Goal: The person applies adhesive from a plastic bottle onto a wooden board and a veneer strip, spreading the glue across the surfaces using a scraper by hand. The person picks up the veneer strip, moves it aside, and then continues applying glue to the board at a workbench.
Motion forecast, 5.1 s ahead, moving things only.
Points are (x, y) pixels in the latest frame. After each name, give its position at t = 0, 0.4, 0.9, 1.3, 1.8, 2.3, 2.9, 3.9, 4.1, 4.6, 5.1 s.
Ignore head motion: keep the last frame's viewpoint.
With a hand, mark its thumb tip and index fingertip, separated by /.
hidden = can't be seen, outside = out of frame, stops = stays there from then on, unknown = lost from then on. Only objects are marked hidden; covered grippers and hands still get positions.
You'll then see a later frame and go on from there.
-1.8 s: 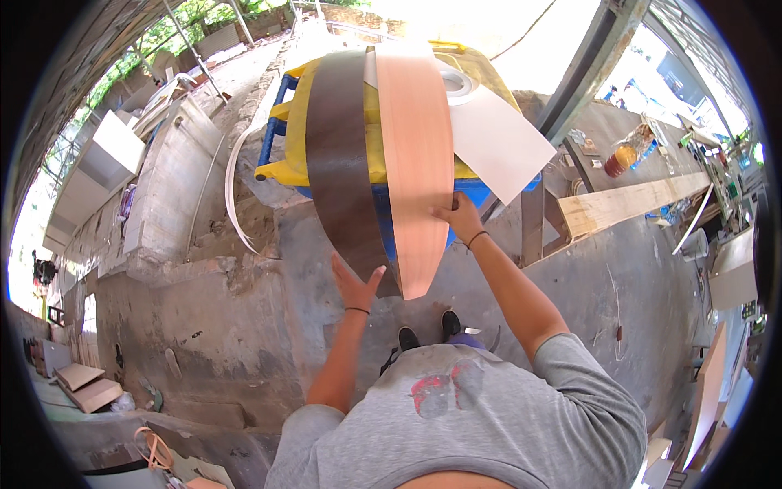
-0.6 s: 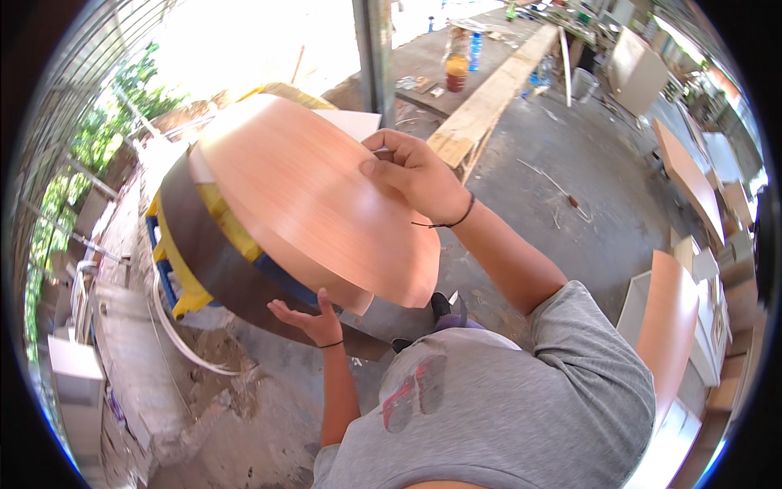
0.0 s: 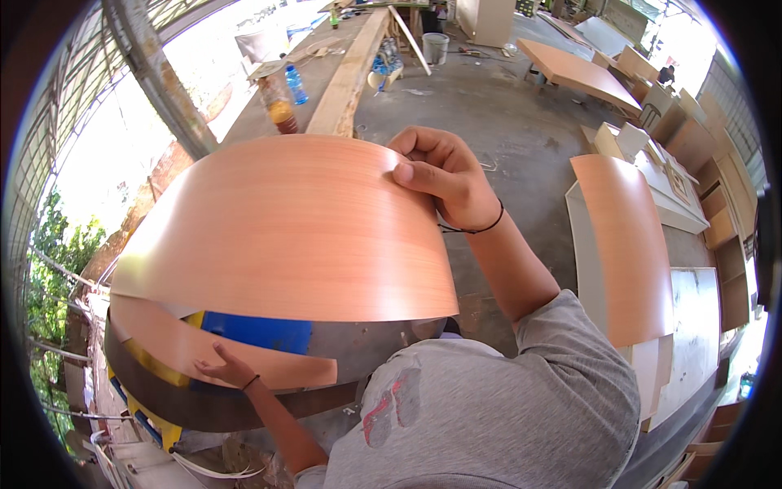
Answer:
light wood-grain veneer strip with grey-brown back: (275, 232) (391, 224) (437, 218) (393, 232) (306, 171) (327, 177) (368, 151) (390, 62) (373, 64) (361, 73) (362, 91)
left hand: (212, 343)/(192, 361) (193, 320)/(200, 301) (115, 255)/(129, 226) (94, 141)/(117, 118) (118, 77)/(129, 75) (209, 90)/(204, 98) (290, 137)/(278, 146) (304, 164)/(294, 178) (312, 163)/(302, 178) (319, 166)/(310, 182) (368, 141)/(365, 149)
right hand: (394, 169)/(386, 170) (580, 159)/(566, 164) (597, 205)/(584, 206) (550, 235)/(544, 249) (495, 240)/(484, 241) (503, 279)/(497, 262) (522, 180)/(520, 177) (403, 28)/(408, 25) (378, 33)/(382, 31) (364, 43)/(367, 42) (363, 52)/(359, 46)

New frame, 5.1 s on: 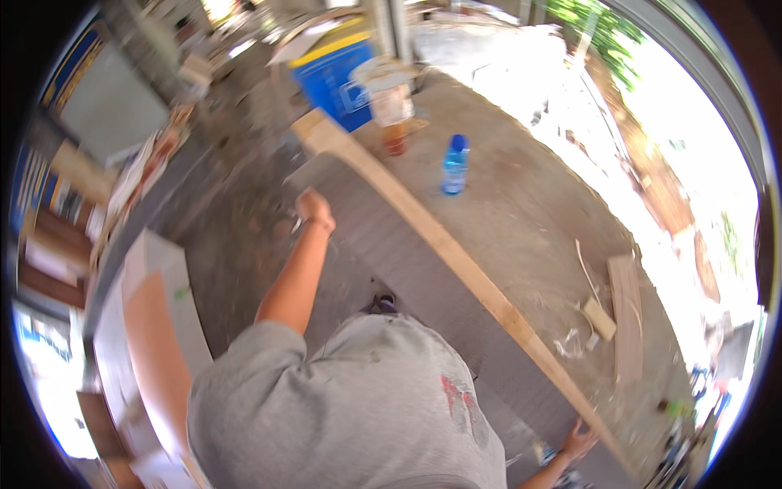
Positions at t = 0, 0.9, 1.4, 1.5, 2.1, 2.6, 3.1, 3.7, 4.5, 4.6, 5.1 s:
light wood-grain veneer strip with grey-brown back: (446, 300) (468, 306) (469, 296) (474, 293) (474, 302) (587, 444) stops
plastic glue bottle wrapped in stained white cover: (391, 116) (391, 116) (391, 116) (391, 116) (391, 116) (404, 107) (390, 85) (509, 442) outside outside outside
white glue-stained scraper: (384, 72) (384, 72) (384, 72) (384, 72) (384, 72) (384, 72) (480, 216) (560, 414) outside outside outside
left hand: (309, 188)/(316, 190) (369, 221)/(356, 240) (382, 202)/(377, 204) (391, 197)/(387, 198) (395, 207)/(380, 232) (402, 112)/(389, 84) (396, 62)/(361, 46) (498, 427)/(545, 397) outside outside (622, 479)/(644, 460)
right hand: (580, 420)/(597, 422) (591, 427)/(601, 440) (592, 432)/(600, 445) (594, 436)/(599, 450) (570, 431)/(577, 442) (507, 365)/(522, 370) (462, 388)/(474, 393) outside outside outside outside

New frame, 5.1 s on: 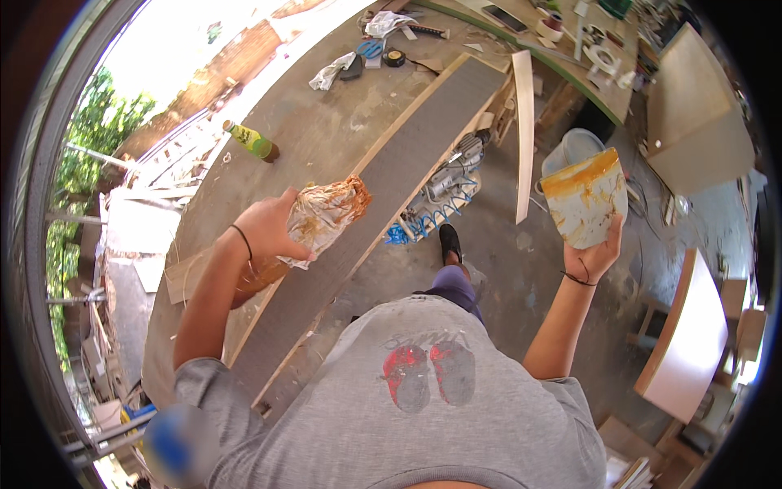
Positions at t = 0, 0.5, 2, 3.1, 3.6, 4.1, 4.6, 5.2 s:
plastic glue bottle wrapped in stained white cover: (305, 230) (346, 150) (385, 102) (300, 178) (265, 150) stops
white glue-stained scraper: (585, 198) (571, 138) (567, 124) (410, 178) (457, 164) (446, 168) (455, 143) (474, 108)
left hand: (309, 256)/(294, 197) (330, 203)/(319, 157) (360, 146)/(344, 98) (327, 223)/(284, 180) (296, 159)/(253, 159) (308, 191)/(255, 202) (393, 246)/(348, 204) (390, 241)/(344, 197)
right hand: (617, 219)/(607, 188) (609, 140)/(589, 122) (608, 131)/(584, 102) (426, 177)/(404, 169) (498, 129)/(445, 135) (487, 136)/(434, 141) (490, 112)/(446, 118) (483, 113)/(469, 98)

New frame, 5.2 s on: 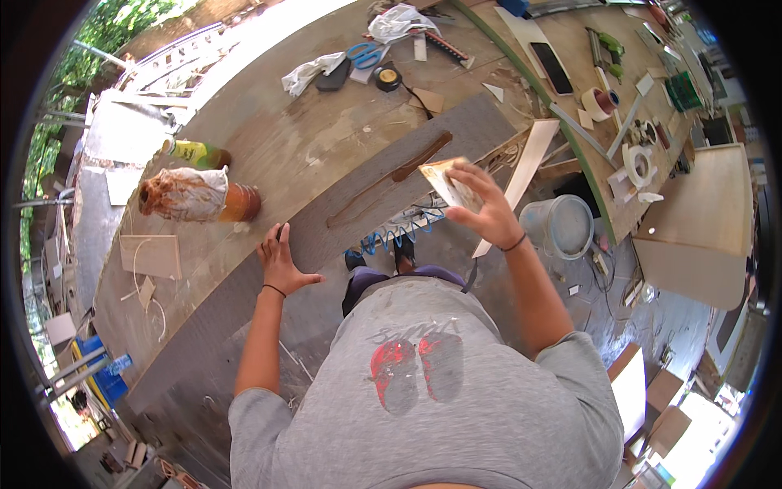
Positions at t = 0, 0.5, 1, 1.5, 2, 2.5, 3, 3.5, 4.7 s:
white glue-stained scraper: (450, 183) (445, 159) (461, 127) (464, 126) (469, 120) (480, 112) (479, 114) (512, 155) (436, 141)
right hand: (449, 213)/(447, 174) (436, 193)/(440, 162) (452, 157)/(454, 128) (457, 152)/(456, 124) (464, 147)/(462, 121) (480, 140)/(477, 113) (477, 142)/(473, 115) (516, 175)/(513, 152) (422, 170)/(426, 140)

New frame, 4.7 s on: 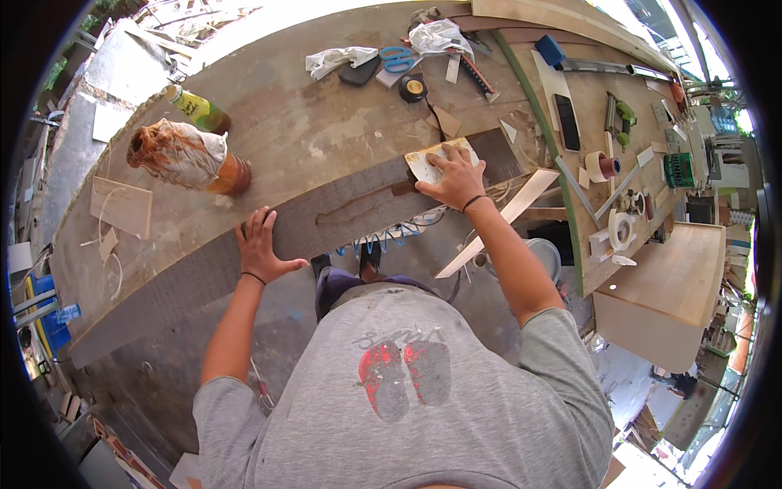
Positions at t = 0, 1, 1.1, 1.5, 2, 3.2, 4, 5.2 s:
white glue-stained scraper: (440, 163) (454, 166) (460, 171) (474, 233) (398, 175) (400, 175) (394, 218) (353, 194)
right hand: (420, 188)/(430, 159) (440, 192)/(445, 166) (448, 198)/(453, 173) (468, 251)/(474, 229) (378, 204)/(391, 171) (381, 200)/(394, 173) (374, 250)/(388, 215) (335, 221)/(348, 189)

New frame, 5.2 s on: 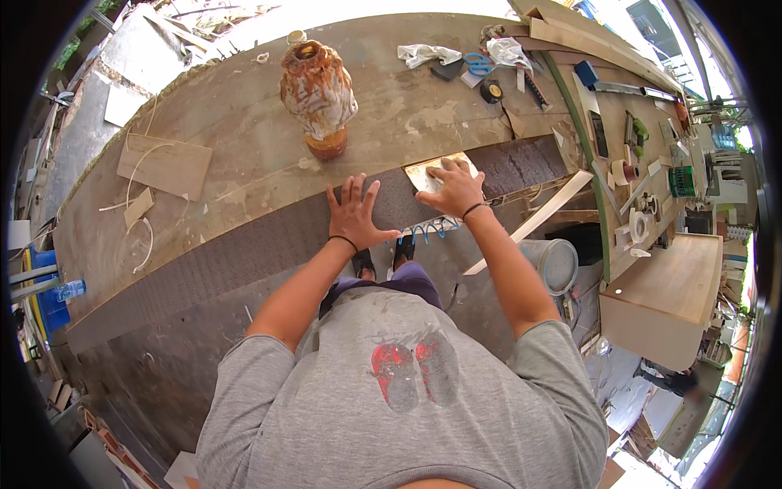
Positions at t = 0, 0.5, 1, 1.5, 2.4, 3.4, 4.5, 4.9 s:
white glue-stained scraper: (439, 175) (452, 186) (446, 216) (392, 191) (397, 185) (413, 254) (345, 204) (346, 206)
left hand: (396, 235)/(374, 182) (396, 235)/(374, 183) (395, 232)/(368, 178) (344, 201)/(329, 187) (345, 200)/(331, 187) (330, 194)/(320, 182) (294, 217)/(289, 208) (295, 218)/(290, 210)
right hand: (421, 197)/(431, 171) (437, 210)/(444, 189) (435, 238)/(446, 214) (368, 218)/(381, 188) (376, 210)/(387, 184) (402, 281)/(408, 252) (324, 234)/(339, 202) (325, 234)/(341, 203)

